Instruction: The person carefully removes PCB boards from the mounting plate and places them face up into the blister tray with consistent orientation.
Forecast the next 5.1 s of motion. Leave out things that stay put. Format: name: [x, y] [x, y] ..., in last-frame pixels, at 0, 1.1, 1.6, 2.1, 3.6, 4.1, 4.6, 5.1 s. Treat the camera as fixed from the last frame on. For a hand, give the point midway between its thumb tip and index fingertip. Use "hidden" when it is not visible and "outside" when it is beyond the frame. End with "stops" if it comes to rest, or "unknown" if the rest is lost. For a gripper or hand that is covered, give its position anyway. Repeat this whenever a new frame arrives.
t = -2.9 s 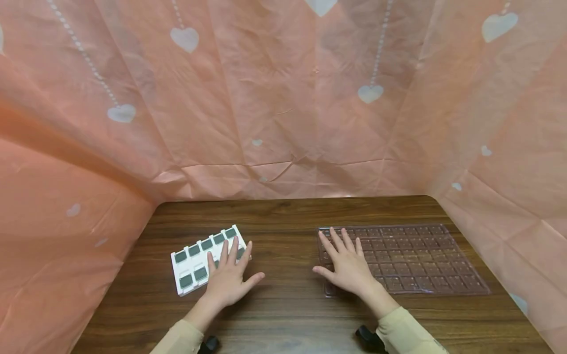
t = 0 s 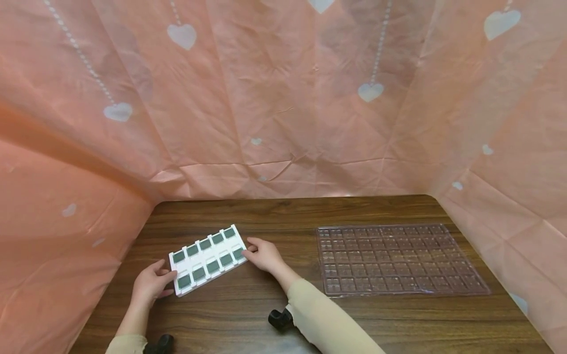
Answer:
white mounting plate: [209, 260] [215, 266] [222, 267] [230, 266] [258, 259] [267, 259] [271, 258] [274, 258]
small green PCB board: [229, 233] [238, 241] [246, 243] [255, 244] [284, 242] [292, 241] [297, 242] [299, 242]
small green PCB board: [238, 254] [244, 265] [251, 269] [259, 270] [287, 268] [295, 268] [299, 268] [302, 269]
left hand: [174, 268] [182, 274] [189, 273] [198, 271] [228, 259] [237, 256] [242, 256] [244, 256]
right hand: [250, 245] [255, 251] [261, 252] [269, 253] [299, 251] [308, 249] [313, 250] [315, 251]

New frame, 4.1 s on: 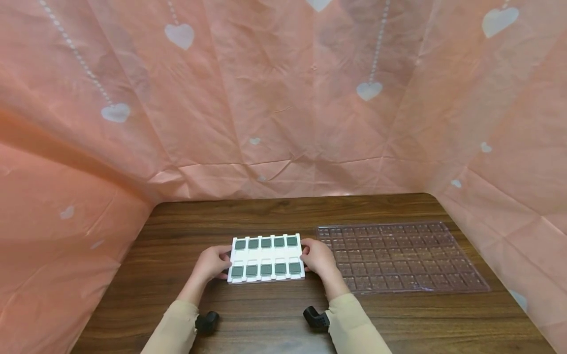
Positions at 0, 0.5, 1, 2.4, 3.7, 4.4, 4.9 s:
left hand: [237, 256] [242, 256] [244, 256] [247, 245] [253, 246] stops

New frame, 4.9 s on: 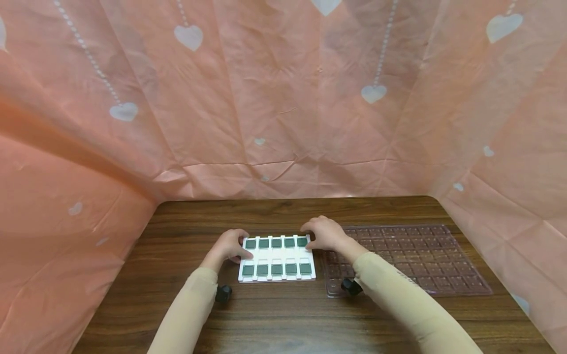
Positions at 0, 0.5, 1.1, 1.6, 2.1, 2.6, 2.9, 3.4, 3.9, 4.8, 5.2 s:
small green PCB board: [302, 242] [302, 242] [302, 242] [302, 242] [303, 239] [313, 233] [320, 230] [326, 231] stops
right hand: [308, 240] [306, 243] [305, 243] [305, 243] [306, 241] [316, 234] [324, 231] [330, 231] stops

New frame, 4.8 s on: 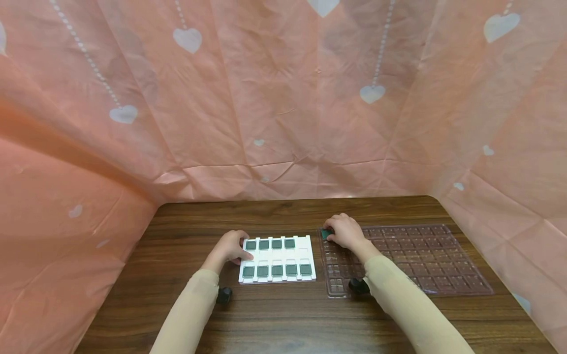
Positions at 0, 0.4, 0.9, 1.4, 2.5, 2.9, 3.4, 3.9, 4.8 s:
right hand: [330, 233] [331, 232] [331, 231] [328, 229] [315, 254] [310, 264] [309, 268] stops

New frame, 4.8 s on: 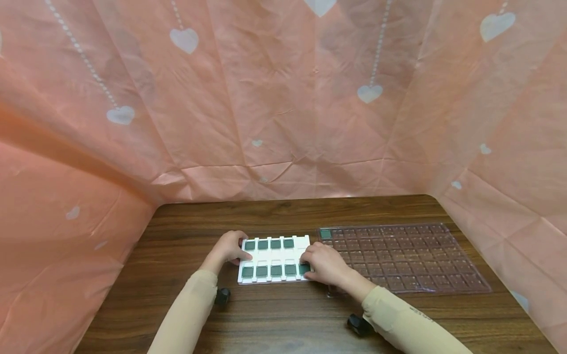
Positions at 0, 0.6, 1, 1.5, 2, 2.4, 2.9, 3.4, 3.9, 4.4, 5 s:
small green PCB board: [305, 268] [304, 267] [305, 264] [307, 261] [313, 257] [319, 253] [329, 245] [334, 242] [338, 236] stops
right hand: [308, 270] [308, 268] [309, 266] [311, 263] [316, 258] [323, 255] [333, 247] [338, 243] [343, 237] [344, 234] [342, 231]

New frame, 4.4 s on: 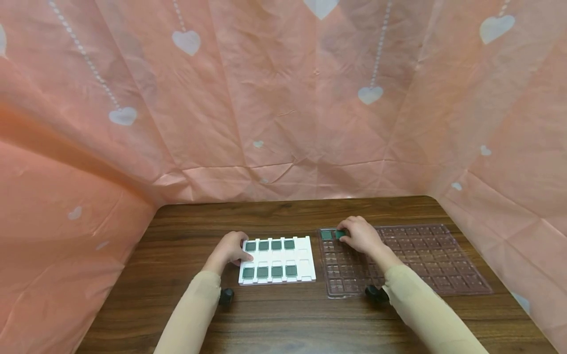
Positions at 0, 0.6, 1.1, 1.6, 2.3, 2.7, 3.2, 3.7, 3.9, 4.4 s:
right hand: [344, 234] [343, 232] [342, 233] [342, 233] [340, 233] [336, 233] [326, 234] [315, 237] [311, 238] [299, 238]

